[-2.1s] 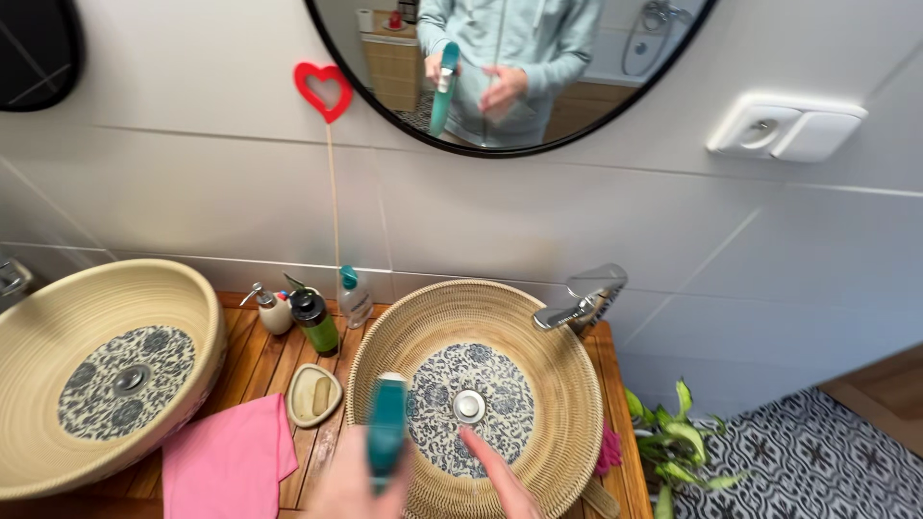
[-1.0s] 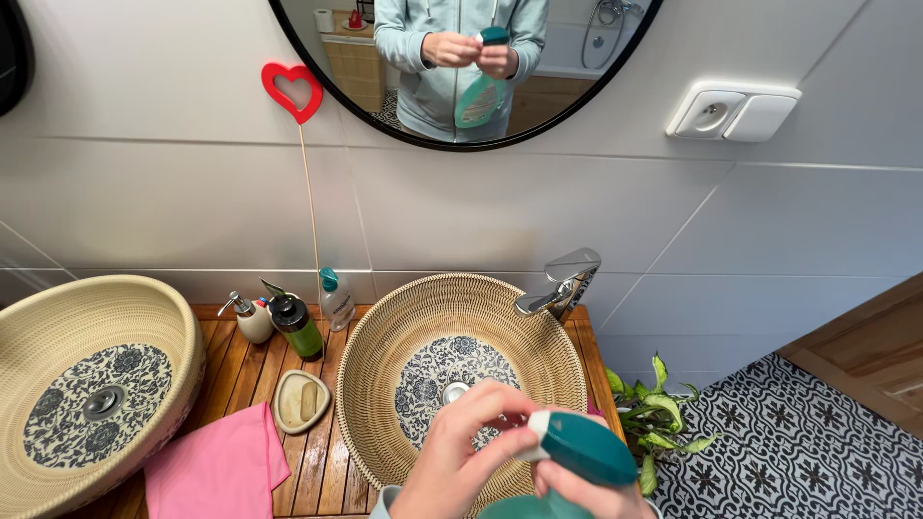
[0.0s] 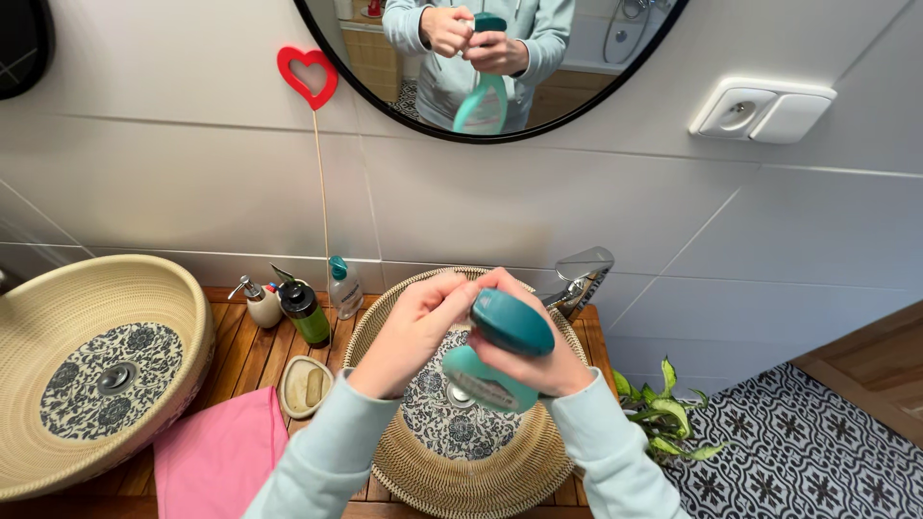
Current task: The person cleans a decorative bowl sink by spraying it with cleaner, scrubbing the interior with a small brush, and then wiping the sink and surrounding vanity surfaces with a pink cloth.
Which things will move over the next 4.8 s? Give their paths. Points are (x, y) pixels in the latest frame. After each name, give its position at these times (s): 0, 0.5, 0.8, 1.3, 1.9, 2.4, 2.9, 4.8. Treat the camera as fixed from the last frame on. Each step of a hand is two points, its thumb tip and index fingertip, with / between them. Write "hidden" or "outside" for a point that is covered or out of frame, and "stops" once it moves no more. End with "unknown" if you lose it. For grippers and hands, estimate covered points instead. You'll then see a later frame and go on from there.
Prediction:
teal spray bottle: (500, 353) (525, 422) (515, 443) (540, 466) (563, 471) (595, 511) outside (265, 433)
left hand: (472, 292)/(471, 315) (484, 406)/(504, 376) (474, 412)/(493, 387) (400, 407)/(373, 376) (401, 416)/(377, 387) (398, 416)/(376, 387) (383, 418)/(356, 389) (295, 437)/(264, 429)
right hand: (473, 342)/(472, 303) (485, 424)/(480, 374) (481, 445)/(468, 381) (498, 430)/(514, 423) (528, 421)/(543, 407) (555, 471)/(568, 455) (524, 515)/(531, 490) outside

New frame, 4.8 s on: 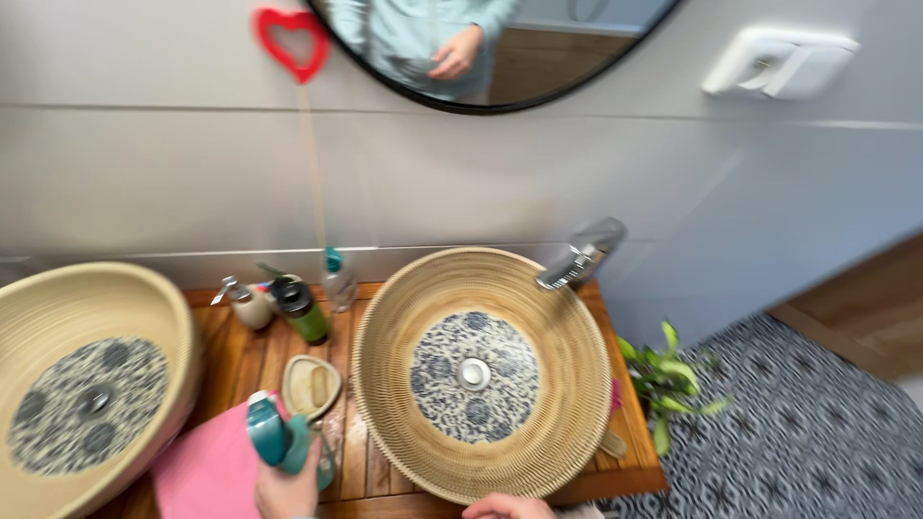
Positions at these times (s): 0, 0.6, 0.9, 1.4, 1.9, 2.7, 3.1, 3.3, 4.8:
small wooden scrub brush: (611, 443) (611, 443) (611, 443) (611, 443) (641, 424) (525, 298) (528, 296) (527, 296) (536, 349)
crumpled magenta cloth: (616, 396) (613, 383) (631, 379) (619, 403) (646, 404) stops
left hand: (320, 442)/(285, 438) (459, 441)/(457, 440) (492, 430)/(499, 437) (498, 433)/(492, 425) (447, 429)/(437, 414) (511, 291)/(514, 289) (513, 290)/(519, 288) (513, 290)/(521, 288) (538, 368)/(528, 375)
right hand: outside (608, 373)/(617, 371) (639, 365)/(648, 353) (620, 400)/(629, 376) (623, 421)/(634, 384) (578, 253)/(588, 199) (581, 259)/(580, 222) (587, 251)/(580, 217) (553, 360)/(537, 353)

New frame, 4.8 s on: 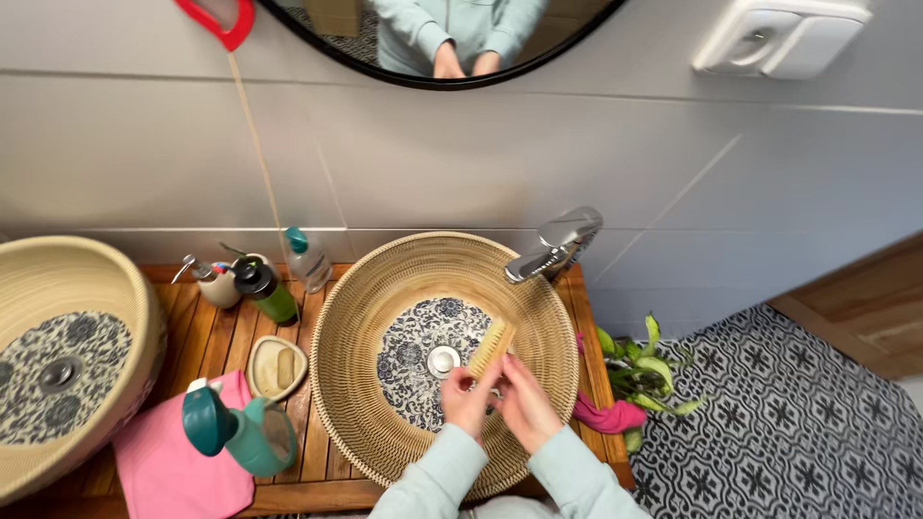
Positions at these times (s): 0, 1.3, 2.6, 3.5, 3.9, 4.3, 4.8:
small wooden scrub brush: (490, 349) (431, 350) (426, 361) (429, 353) (438, 368) (443, 352) (441, 357)
left hand: (494, 369)/(485, 374) (367, 391)/(358, 382) (368, 394)/(357, 382) stops
right hand: (507, 362)/(494, 352) (449, 368)/(437, 340) (447, 373)/(432, 349) (447, 374)/(437, 346) (455, 382)/(444, 358) (448, 369)/(451, 344) (451, 385)/(451, 354)

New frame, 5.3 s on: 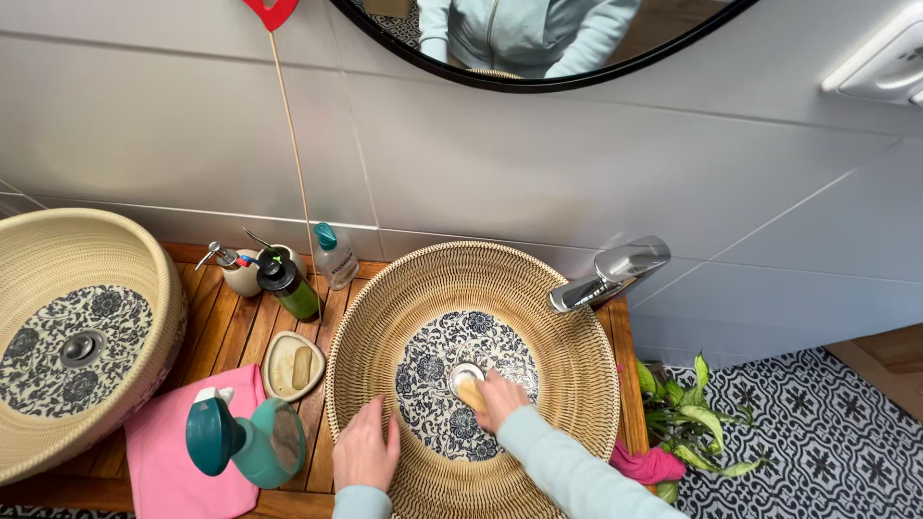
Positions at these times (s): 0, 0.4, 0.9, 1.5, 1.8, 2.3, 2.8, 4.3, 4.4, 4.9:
small wooden scrub brush: (472, 392) (463, 382) (466, 363) (471, 365) (471, 374) (467, 394) (457, 377) (480, 370) (477, 364) (475, 409)
right hand: (481, 411)/(479, 385) (467, 400)/(471, 375) (466, 386)/(477, 365) (473, 387)/(480, 363) (475, 393)/(480, 371) (478, 411)/(474, 381) (467, 400)/(463, 376) (485, 395)/(491, 375) (477, 388)/(487, 371) (479, 420)/(494, 404)

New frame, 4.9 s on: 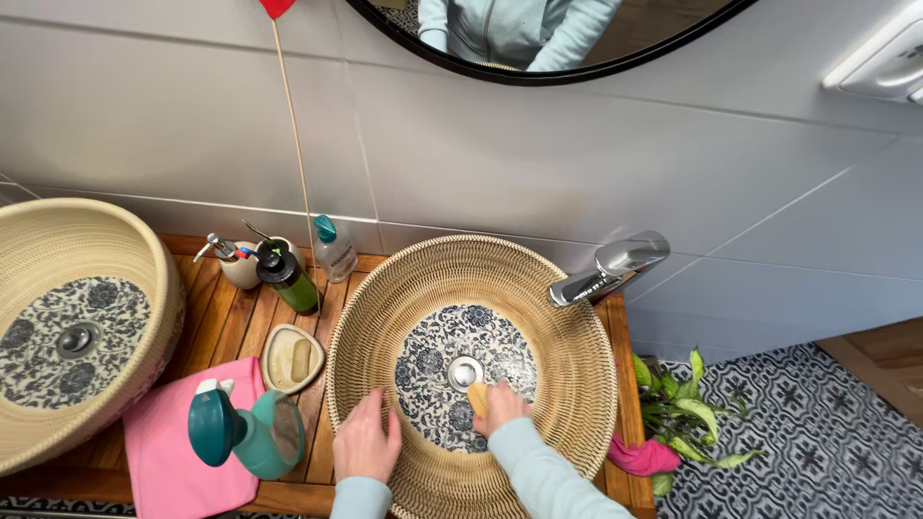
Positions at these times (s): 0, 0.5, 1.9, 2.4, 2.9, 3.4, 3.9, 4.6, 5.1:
small wooden scrub brush: (479, 398) (496, 356) (475, 345) (494, 381) (465, 394) (496, 370) (494, 381) (487, 347) (462, 358)
right hand: (483, 409)/(497, 393) (488, 377)/(506, 360) (453, 352)/(454, 349) (502, 384)/(492, 373) (475, 390)/(465, 384) (502, 369)/(492, 360) (494, 371)/(496, 369) (492, 361)/(486, 344) (466, 378)/(472, 359)

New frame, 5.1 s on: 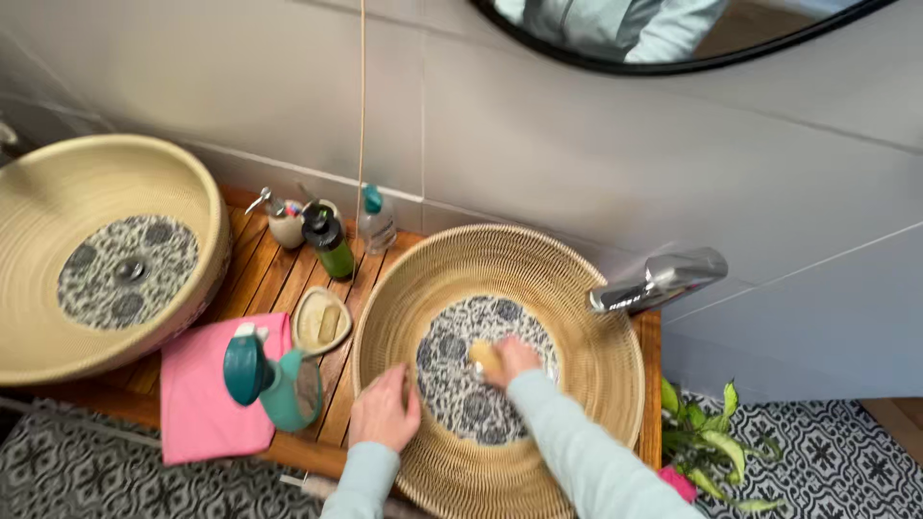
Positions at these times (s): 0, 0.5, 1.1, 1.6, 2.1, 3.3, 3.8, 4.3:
small wooden scrub brush: (486, 356) (460, 425) (439, 408) (468, 444) (482, 444) (498, 425) (536, 308) (481, 301)
right hand: (486, 377)/(496, 359) (478, 428)/(461, 403) (454, 416)/(443, 393) (473, 439)/(462, 422) (483, 435)/(481, 428) (514, 440)/(515, 422) (520, 334)/(519, 330) (495, 310)/(485, 303)

